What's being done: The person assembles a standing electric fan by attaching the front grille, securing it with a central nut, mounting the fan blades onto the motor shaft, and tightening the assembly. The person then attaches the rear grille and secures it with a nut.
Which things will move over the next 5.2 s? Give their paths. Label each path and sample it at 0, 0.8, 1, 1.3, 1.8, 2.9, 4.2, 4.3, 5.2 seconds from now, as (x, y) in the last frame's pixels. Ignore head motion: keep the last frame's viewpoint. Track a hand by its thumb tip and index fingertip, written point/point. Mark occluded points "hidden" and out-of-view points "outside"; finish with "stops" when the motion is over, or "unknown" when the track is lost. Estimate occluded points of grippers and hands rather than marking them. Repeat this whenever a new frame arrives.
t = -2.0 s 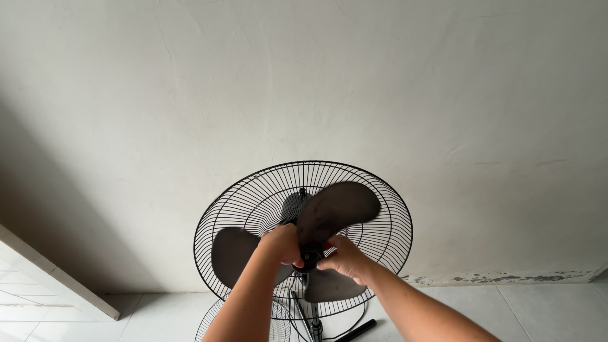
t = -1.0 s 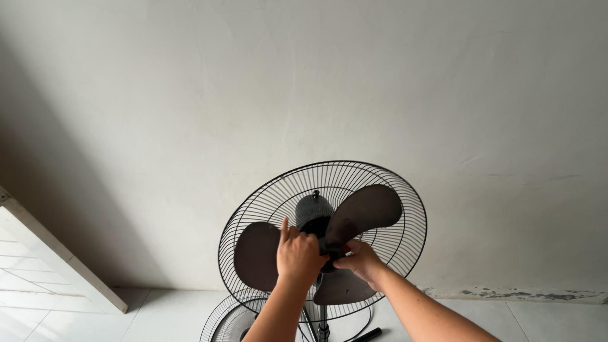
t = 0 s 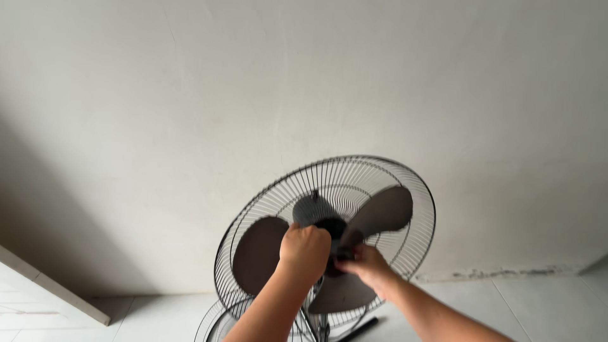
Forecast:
three-blade fan propeller: (340, 252) (344, 267) (342, 265) (340, 265) (348, 267) (325, 253) (335, 249) (341, 249) (351, 233)
black standing fan with rear grille: (325, 231) (341, 226) (339, 220) (337, 217) (330, 228) (330, 228) (317, 232) (321, 232) (316, 215)
left hand: (315, 251)/(316, 249) (324, 239)/(330, 231) (322, 238)/(327, 227) (320, 241)/(324, 232) (339, 286)/(326, 274) (323, 266)/(306, 245) (329, 262)/(320, 252) (323, 260)/(322, 253) (310, 252)/(319, 247)
right hand: (337, 265)/(338, 255) (346, 272)/(346, 264) (343, 271)/(345, 264) (342, 274)/(345, 266) (348, 280)/(351, 270) (332, 253)/(342, 265) (343, 252)/(342, 258) (347, 253)/(345, 261) (364, 240)/(356, 246)

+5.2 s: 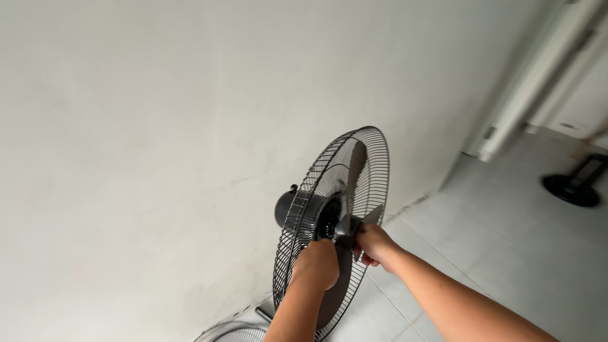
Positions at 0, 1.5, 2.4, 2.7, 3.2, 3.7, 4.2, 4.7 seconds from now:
three-blade fan propeller: (349, 231) (348, 231) (344, 235) (349, 240) (354, 239) (360, 237) (398, 236) (396, 219)
black standing fan with rear grille: (325, 220) (306, 224) (303, 223) (308, 224) (307, 223) (321, 215) stops
left hand: (324, 265)/(325, 257) (335, 268)/(333, 265) (333, 264)/(330, 261) (337, 261)/(326, 247) (342, 259)/(332, 240) (349, 267)/(346, 233) (377, 270)/(386, 238) (369, 247)/(380, 233)
right hand: (358, 235)/(352, 243) (360, 233)/(352, 236) (347, 229)/(351, 219) (354, 228)/(356, 222) (359, 234)/(360, 223) (364, 239)/(366, 227) (406, 239)/(408, 225) (422, 208)/(409, 200)

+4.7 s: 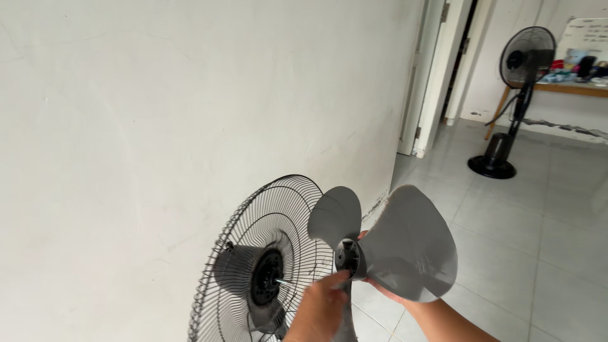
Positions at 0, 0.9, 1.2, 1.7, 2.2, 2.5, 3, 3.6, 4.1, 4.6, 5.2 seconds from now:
three-blade fan propeller: (357, 257) (344, 273) (335, 274) (346, 283) (345, 282) (345, 281) (343, 281) (343, 281) (348, 278) (355, 275) (350, 278)
black standing fan with rear grille: (267, 276) (267, 276) (267, 276) (267, 276) (288, 279) (290, 272) (294, 267) (284, 275) (286, 288) (282, 300) (275, 303)
left hand: (338, 294)/(345, 276) (336, 327)/(331, 283) (350, 331)/(332, 287) (316, 311)/(305, 279) (285, 310)/(272, 273) (297, 311)/(272, 263) (301, 308)/(278, 264) (286, 289)/(281, 260) (251, 302)/(241, 257) (296, 306)/(262, 271) (287, 320)/(260, 275)
right hand: (378, 241)/(365, 235) (346, 254)/(335, 272) (340, 259)/(332, 273) (348, 263)/(342, 277) (349, 256)/(343, 278) (349, 255)/(343, 281) (349, 266)/(348, 284) (349, 267)/(348, 283) (353, 264)/(350, 278) (356, 260)/(351, 271) (352, 261)/(345, 270)

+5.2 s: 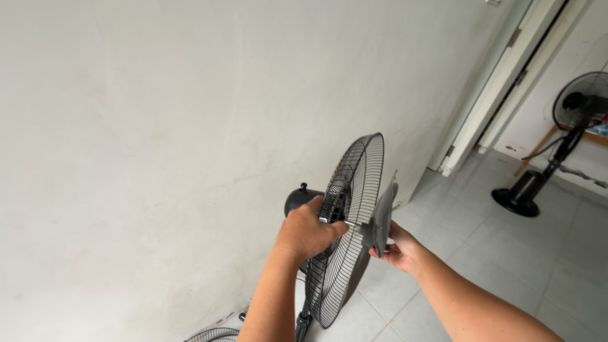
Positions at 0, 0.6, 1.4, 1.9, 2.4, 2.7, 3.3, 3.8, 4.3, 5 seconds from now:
left hand: (343, 229)/(319, 200) (336, 233)/(314, 199) (338, 236)/(317, 198) (341, 235)/(319, 198) (341, 237)/(320, 200) (341, 239)/(320, 202) (343, 241)/(321, 201) (343, 242)/(323, 205) (345, 240)/(326, 203) (353, 246)/(330, 206)

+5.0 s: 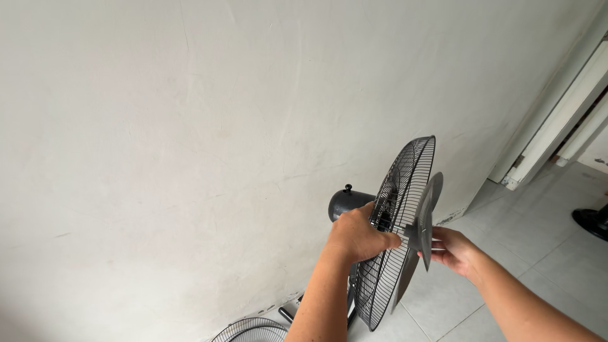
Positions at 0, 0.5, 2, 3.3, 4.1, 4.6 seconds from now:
three-blade fan propeller: (419, 236) (410, 232) (422, 223) (399, 224) (422, 219) (425, 218)
black standing fan with rear grille: (386, 220) (389, 220) (399, 215) (374, 214) (390, 211) (396, 210)
left hand: (396, 247)/(369, 205) (405, 247)/(382, 214) (415, 225)/(388, 206) (405, 260)/(376, 230) (419, 259)/(409, 231) (428, 260)/(417, 232)
right hand: (430, 231)/(419, 234) (418, 229)/(409, 232) (426, 224)/(414, 226) (405, 226)/(407, 237) (426, 227)/(422, 230) (425, 227)/(422, 225)

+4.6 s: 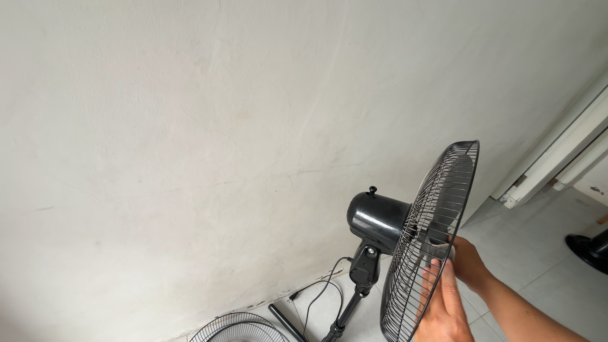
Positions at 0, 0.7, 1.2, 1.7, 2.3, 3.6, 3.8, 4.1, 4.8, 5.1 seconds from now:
three-blade fan propeller: (440, 241) (430, 240) (434, 244) (434, 240) (408, 244) (492, 229) (515, 228) (515, 228) (515, 228) hidden
black standing fan with rear grille: (415, 230) (406, 228) (406, 233) (403, 230) (407, 223) (479, 212) stops
left hand: (446, 292)/(438, 260) (461, 252)/(465, 227) (430, 244)/(433, 226) (442, 255)/(432, 225) (416, 254)/(410, 215) (477, 254)/(486, 207) (497, 252)/(499, 227) (431, 280)/(422, 265) outside outside/(187, 339)
right hand: (435, 249)/(432, 247) (450, 243)/(452, 213) (460, 240)/(461, 221) (421, 244)/(425, 221) (404, 252)/(404, 251) (443, 248)/(446, 255) (443, 276)/(447, 285) (434, 303)/(424, 311) outside (271, 321)/(264, 324)

